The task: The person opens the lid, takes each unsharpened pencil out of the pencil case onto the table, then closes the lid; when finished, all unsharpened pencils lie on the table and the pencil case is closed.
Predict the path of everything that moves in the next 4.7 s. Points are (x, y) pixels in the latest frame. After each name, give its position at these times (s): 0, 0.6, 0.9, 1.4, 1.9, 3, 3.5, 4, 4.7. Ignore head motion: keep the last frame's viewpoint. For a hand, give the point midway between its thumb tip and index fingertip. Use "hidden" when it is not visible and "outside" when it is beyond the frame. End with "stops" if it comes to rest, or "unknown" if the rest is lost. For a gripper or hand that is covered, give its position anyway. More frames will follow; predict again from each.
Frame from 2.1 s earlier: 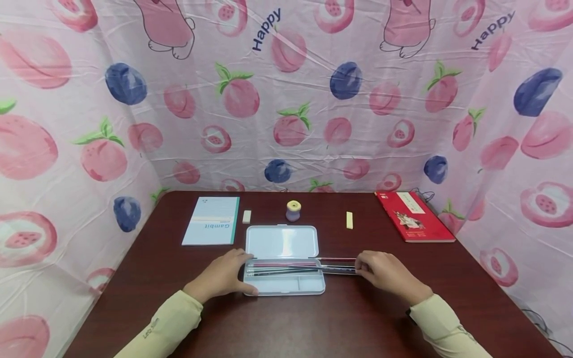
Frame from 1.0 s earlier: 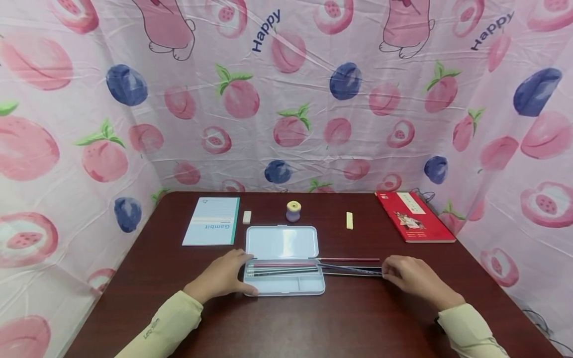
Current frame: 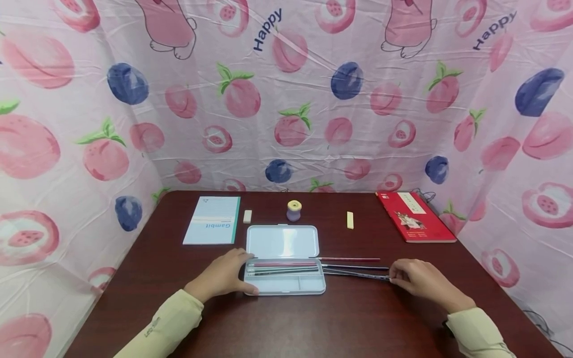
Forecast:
right hand: (396, 283) (398, 285) (399, 284) (395, 280) (385, 277) (321, 270) (319, 269) (318, 268) (326, 267)

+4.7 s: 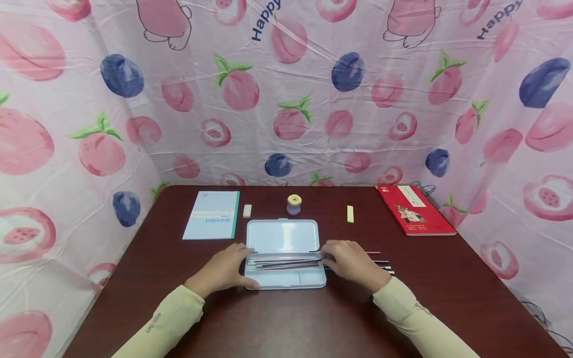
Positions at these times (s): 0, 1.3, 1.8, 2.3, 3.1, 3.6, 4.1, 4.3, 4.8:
dark pencil with a gold end: (290, 263) (357, 273) (363, 278) stops
right hand: (327, 262) (394, 280) (401, 282) (398, 284) (389, 278) (336, 262) (317, 264) stops

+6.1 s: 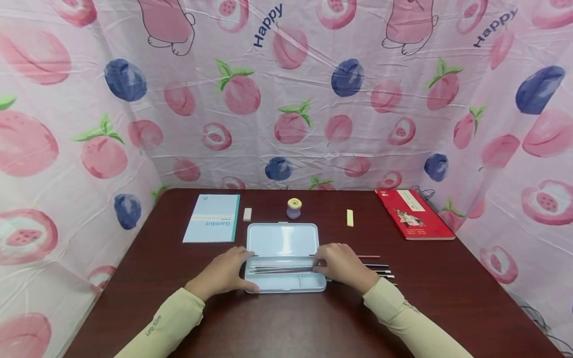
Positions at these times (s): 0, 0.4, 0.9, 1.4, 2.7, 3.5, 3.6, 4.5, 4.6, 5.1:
green pencil: (285, 266) (295, 263) (322, 256) (345, 250) stops
right hand: (318, 268) (329, 266) (356, 262) (380, 255) (368, 247) (344, 251) (335, 256) (313, 272) stops

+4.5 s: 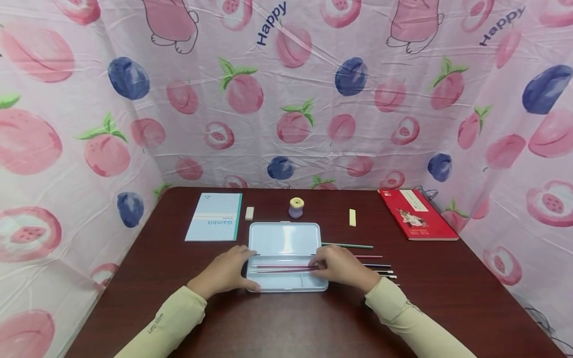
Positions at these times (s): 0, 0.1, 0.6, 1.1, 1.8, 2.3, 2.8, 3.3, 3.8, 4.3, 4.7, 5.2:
pink pencil: (287, 266) (287, 266) (287, 266) (287, 266) (289, 264) (312, 251) (347, 230) (343, 229) (346, 234) stops
right hand: (315, 272) (314, 272) (315, 268) (315, 269) (318, 267) (345, 258) (378, 240) (373, 237) (367, 237) (366, 239) (354, 237) (320, 265)

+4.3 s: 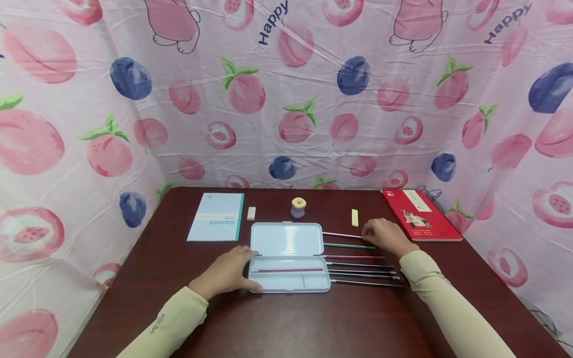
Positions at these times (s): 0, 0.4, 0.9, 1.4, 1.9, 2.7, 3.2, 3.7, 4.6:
red pencil: (289, 271) (289, 271) (289, 271) (289, 271) (290, 273) (292, 271) (304, 264) (332, 273) (366, 289)
right hand: (368, 239) (357, 237) (322, 266) (317, 275) (321, 275) (323, 273) (341, 271) (368, 281) (403, 297)

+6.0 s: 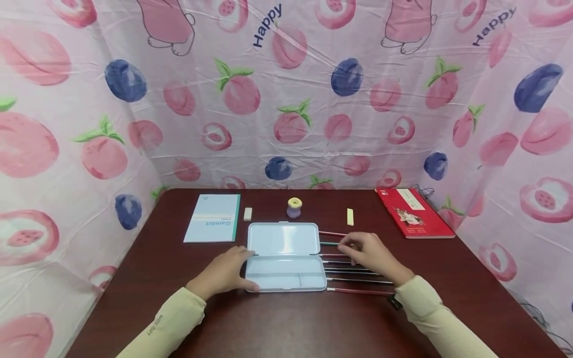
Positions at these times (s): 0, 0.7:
left hand: (263, 272) (261, 259)
right hand: (345, 250) (320, 222)

